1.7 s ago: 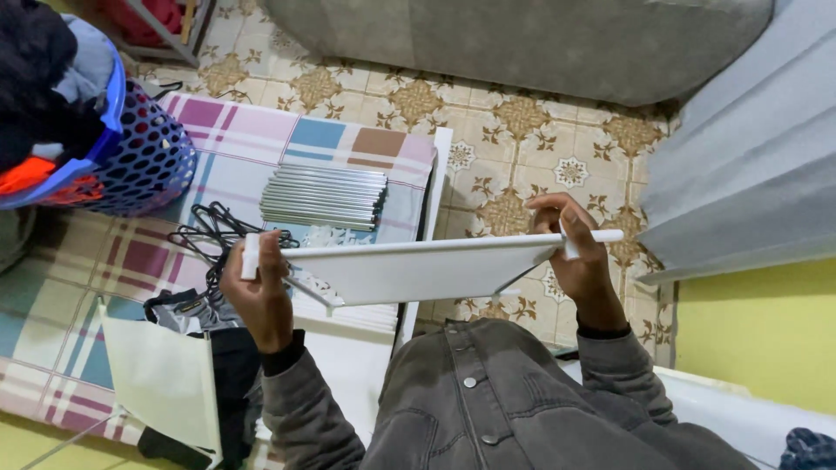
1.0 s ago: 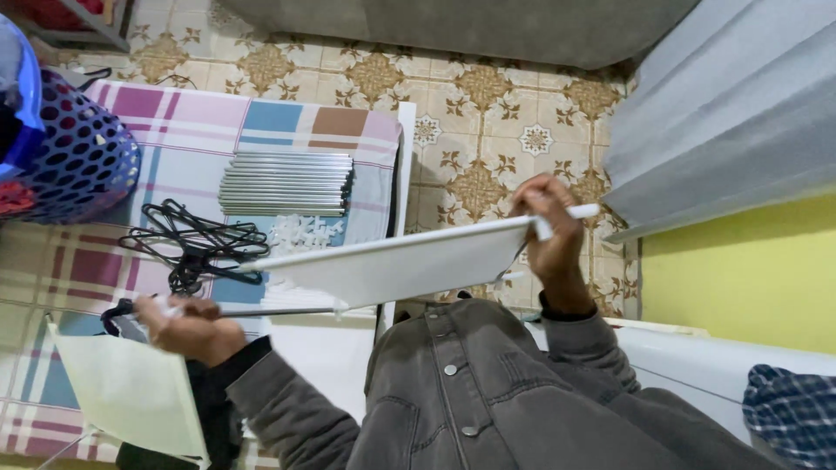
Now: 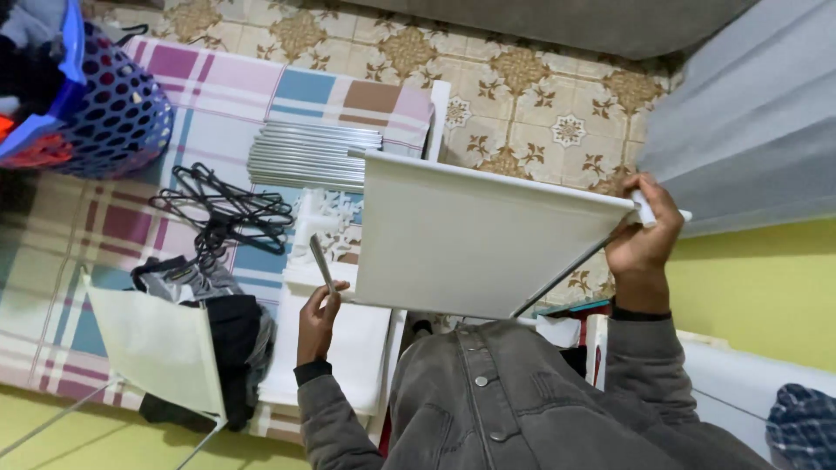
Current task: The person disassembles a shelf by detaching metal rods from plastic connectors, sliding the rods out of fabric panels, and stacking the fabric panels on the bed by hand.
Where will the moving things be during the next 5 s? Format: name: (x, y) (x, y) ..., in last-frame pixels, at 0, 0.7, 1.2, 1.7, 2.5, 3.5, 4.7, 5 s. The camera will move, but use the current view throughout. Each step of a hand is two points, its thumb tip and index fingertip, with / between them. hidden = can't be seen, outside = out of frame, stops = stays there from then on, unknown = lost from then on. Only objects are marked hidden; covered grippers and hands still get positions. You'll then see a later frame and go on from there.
white fabric panel: (470, 238) (441, 194) (415, 155) (430, 186) (464, 252) (439, 283) stops
single metal rod: (320, 258) (290, 216) (275, 175) (299, 182) (358, 243) hidden (321, 273) hidden
white plastic connector: (312, 215) (249, 148) (228, 76) (304, 85) (388, 224) hidden (345, 258) hidden
white plastic connector: (334, 295) (334, 279) (327, 279) (292, 285) (312, 268) (288, 291) (286, 302) (286, 293)
U-shaped metal rod frame with connectors: (568, 272) (559, 200) (521, 129) (527, 157) (583, 234) (560, 260) stops
left hand: (335, 291)/(344, 286) (334, 266)/(347, 279) (324, 268)/(333, 266) (300, 265)/(313, 258) (321, 265)/(330, 261) (271, 269)/(301, 289) (269, 281)/(292, 302) (267, 270)/(299, 290)
right hand: (651, 181)/(639, 184) (532, 231)/(541, 217) (526, 242)/(537, 214) (567, 245)/(542, 223) (625, 219)/(600, 227) (568, 228)/(558, 246) stops

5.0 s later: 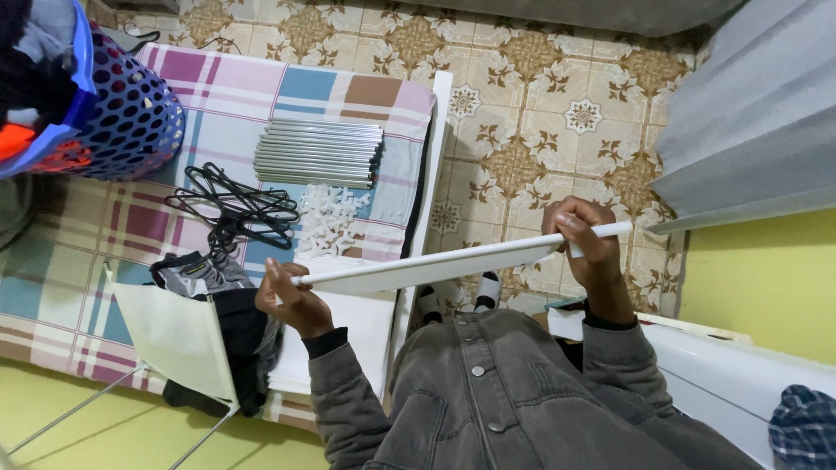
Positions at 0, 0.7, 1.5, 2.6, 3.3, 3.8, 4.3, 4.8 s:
white fabric panel: (434, 270) (442, 261) (455, 244) (344, 181) (177, 241) (144, 271) (159, 268) (167, 272)
single metal rod: hidden hidden (344, 302) (265, 358) (223, 409) (221, 409) (218, 401) (220, 379)
white plastic connector: hidden hidden (379, 321) (299, 331) (231, 389) (227, 387) (223, 382) (225, 362)
white plastic connector: (287, 285) (294, 282) (294, 273) (214, 391) (222, 441) (221, 445) (216, 436) (218, 407)
U-shaped metal rod frame with connectors: (556, 244) (569, 239) (558, 233) (436, 224) (249, 289) (193, 300) (187, 290) (203, 282)
left hand: (267, 262)/(300, 281) (274, 262)/(308, 276) (277, 249)/(307, 274) (180, 402)/(222, 392) (187, 442)/(230, 433) (190, 447)/(227, 439) (187, 437)/(221, 430) (190, 405)/(226, 401)
right hand: (564, 216)/(557, 233) (582, 209)/(565, 231) (574, 229)/(563, 244) (471, 177)/(457, 147) (296, 260)/(289, 231) (220, 292)/(216, 265) (224, 296)/(212, 279) (249, 298)/(231, 287)

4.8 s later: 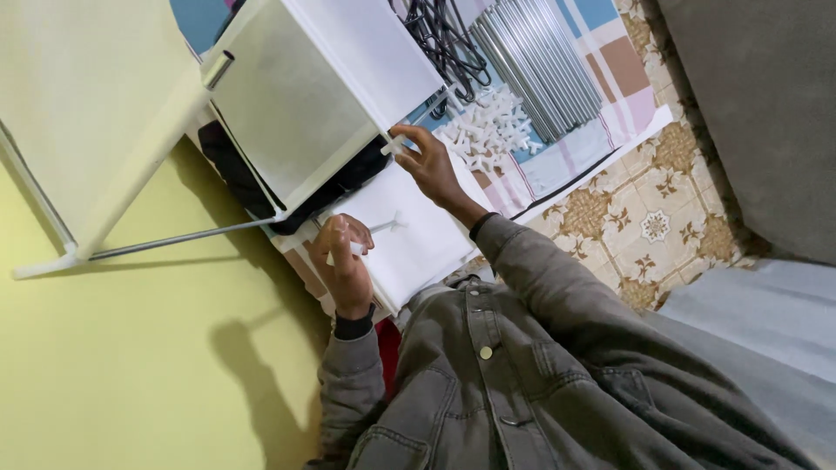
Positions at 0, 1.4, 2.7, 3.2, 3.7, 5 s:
white fabric panel: (372, 55) (366, 55) (337, 35) stops
single metal rod: (378, 228) (375, 231) (451, 235) (509, 245) (642, 337) (752, 379)
white plastic connector: (397, 221) (393, 225) (544, 252) (610, 286) (752, 408) outside
white plastic connector: (351, 249) (346, 249) (364, 221) (437, 204) (574, 283) (645, 279)
left hand: (335, 224)/(355, 249) (330, 224)/(350, 248) (354, 192)/(369, 232) (433, 192)/(441, 173) (602, 291)/(601, 269) (689, 273)/(672, 262)
right hand: (397, 157)/(393, 131) (414, 148)/(426, 121) (545, 232)/(527, 227) (592, 261)/(575, 255) (733, 374)/(724, 365) outside

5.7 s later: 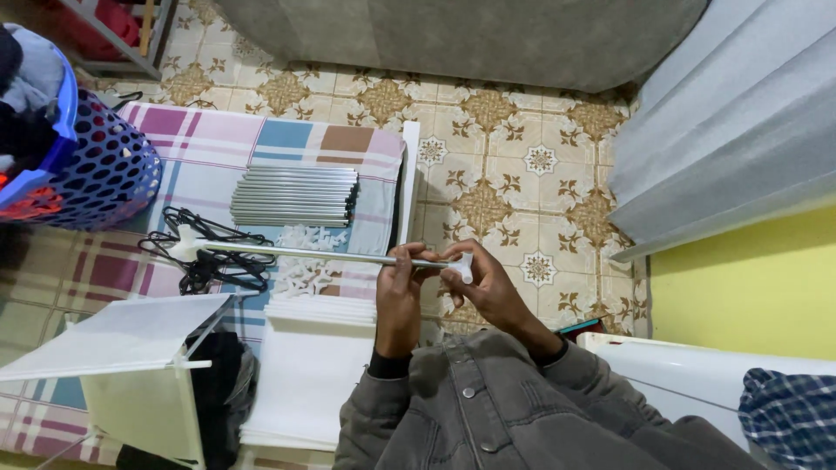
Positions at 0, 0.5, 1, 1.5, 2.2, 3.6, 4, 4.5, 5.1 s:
single metal rod: (324, 256) (337, 243) (334, 282) (266, 293) (263, 319) (365, 296) (338, 318) (311, 280) (324, 288)
white plastic connector: (461, 268) (438, 327) (428, 336) (439, 319) (363, 280) hidden hidden hidden hidden
white plastic connector: (186, 243) (254, 186) (253, 246) (192, 243) (233, 246) (458, 263) (414, 289) (405, 314) (398, 319)
left hand: (397, 251)/(422, 247) (374, 271)/(401, 270) (350, 289)/(368, 292) (314, 315)/(328, 315) (280, 379)/(295, 373) (296, 342)/(286, 334) (375, 319)/(381, 316) (359, 295)/(384, 290) (354, 301)/(370, 305)
right hand: (444, 276)/(443, 259) (424, 358)/(426, 329) (410, 359)/(422, 339) (429, 332)/(434, 321) (357, 267)/(356, 275) (449, 259)/(452, 252) (403, 290)/(404, 291) (395, 324)/(387, 327) (398, 357)/(388, 324)

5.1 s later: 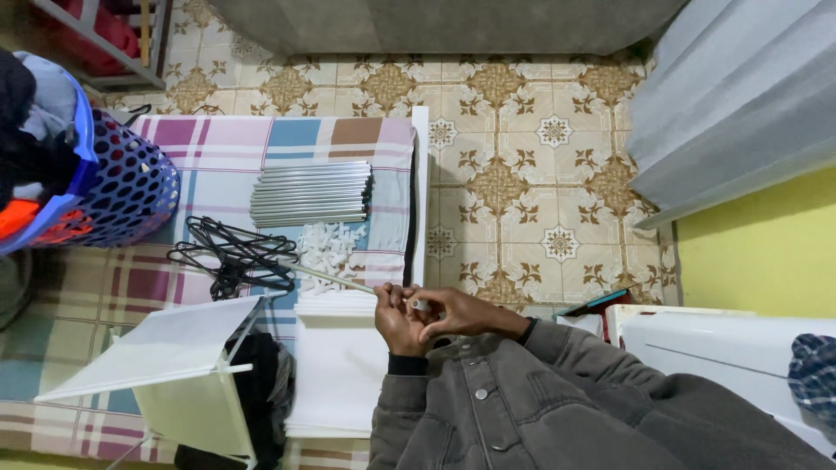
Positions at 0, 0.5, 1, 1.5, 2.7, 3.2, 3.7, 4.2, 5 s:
single metal rod: (342, 281) (258, 322) (241, 298) (229, 273) (335, 144) (320, 136) (323, 138) (307, 141) (307, 141)
white plastic connector: (419, 305) (452, 264) (400, 290) (360, 259) hidden hidden hidden hidden hidden
left hand: (373, 291)/(390, 293) (308, 332)/(321, 339) (320, 337)/(337, 335) (305, 322)/(324, 318) (352, 186)/(354, 194) (338, 219)/(344, 223) (344, 220)/(351, 222) (343, 219)/(349, 221) (320, 250)/(323, 250)
right hand: (423, 343)/(410, 311) (443, 272)/(440, 270) (397, 282)/(390, 284) (357, 247)/(357, 249) (381, 171)/(381, 176) (375, 156)/(375, 160) (372, 160)/(372, 164) (373, 165)/(375, 162) (370, 204)/(372, 209)

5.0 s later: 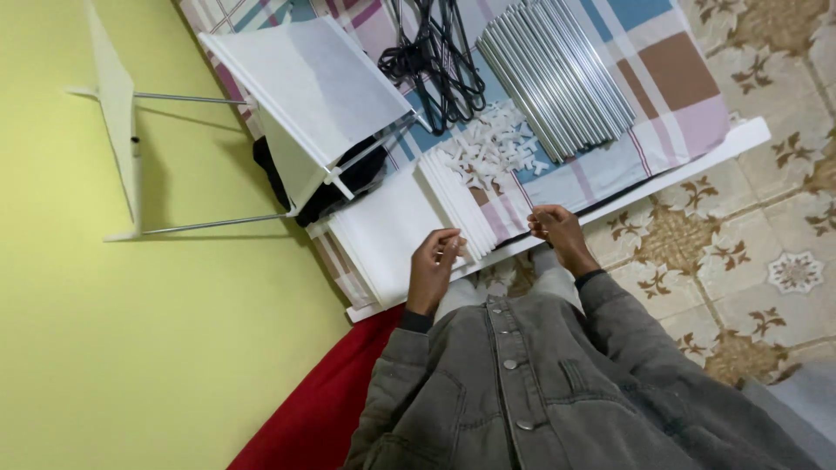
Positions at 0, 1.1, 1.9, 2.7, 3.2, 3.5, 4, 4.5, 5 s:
white fabric panel: (311, 89) (375, 37) (660, 190) (589, 275) (683, 345) (723, 379) (702, 395) (627, 365) (558, 283)
U-shaped metal rod frame with connectors: (374, 146) (412, 200) (507, 206) (501, 230) (456, 221) (421, 206) (418, 200) (425, 215) (366, 249)
left hand: (455, 240)/(458, 233) (403, 253)/(408, 244) (488, 266)/(505, 249) (463, 244)/(481, 250) (424, 208)/(438, 219) (377, 187)/(393, 195) (367, 200)/(387, 199) (407, 245)/(424, 242) (317, 292)/(330, 273)
right hand: (540, 212)/(536, 213) (475, 282)/(474, 277) (673, 402)/(666, 383) (697, 416)/(696, 398) (745, 457)/(747, 455) outside outside (697, 420)/(703, 419) (597, 344)/(599, 341)

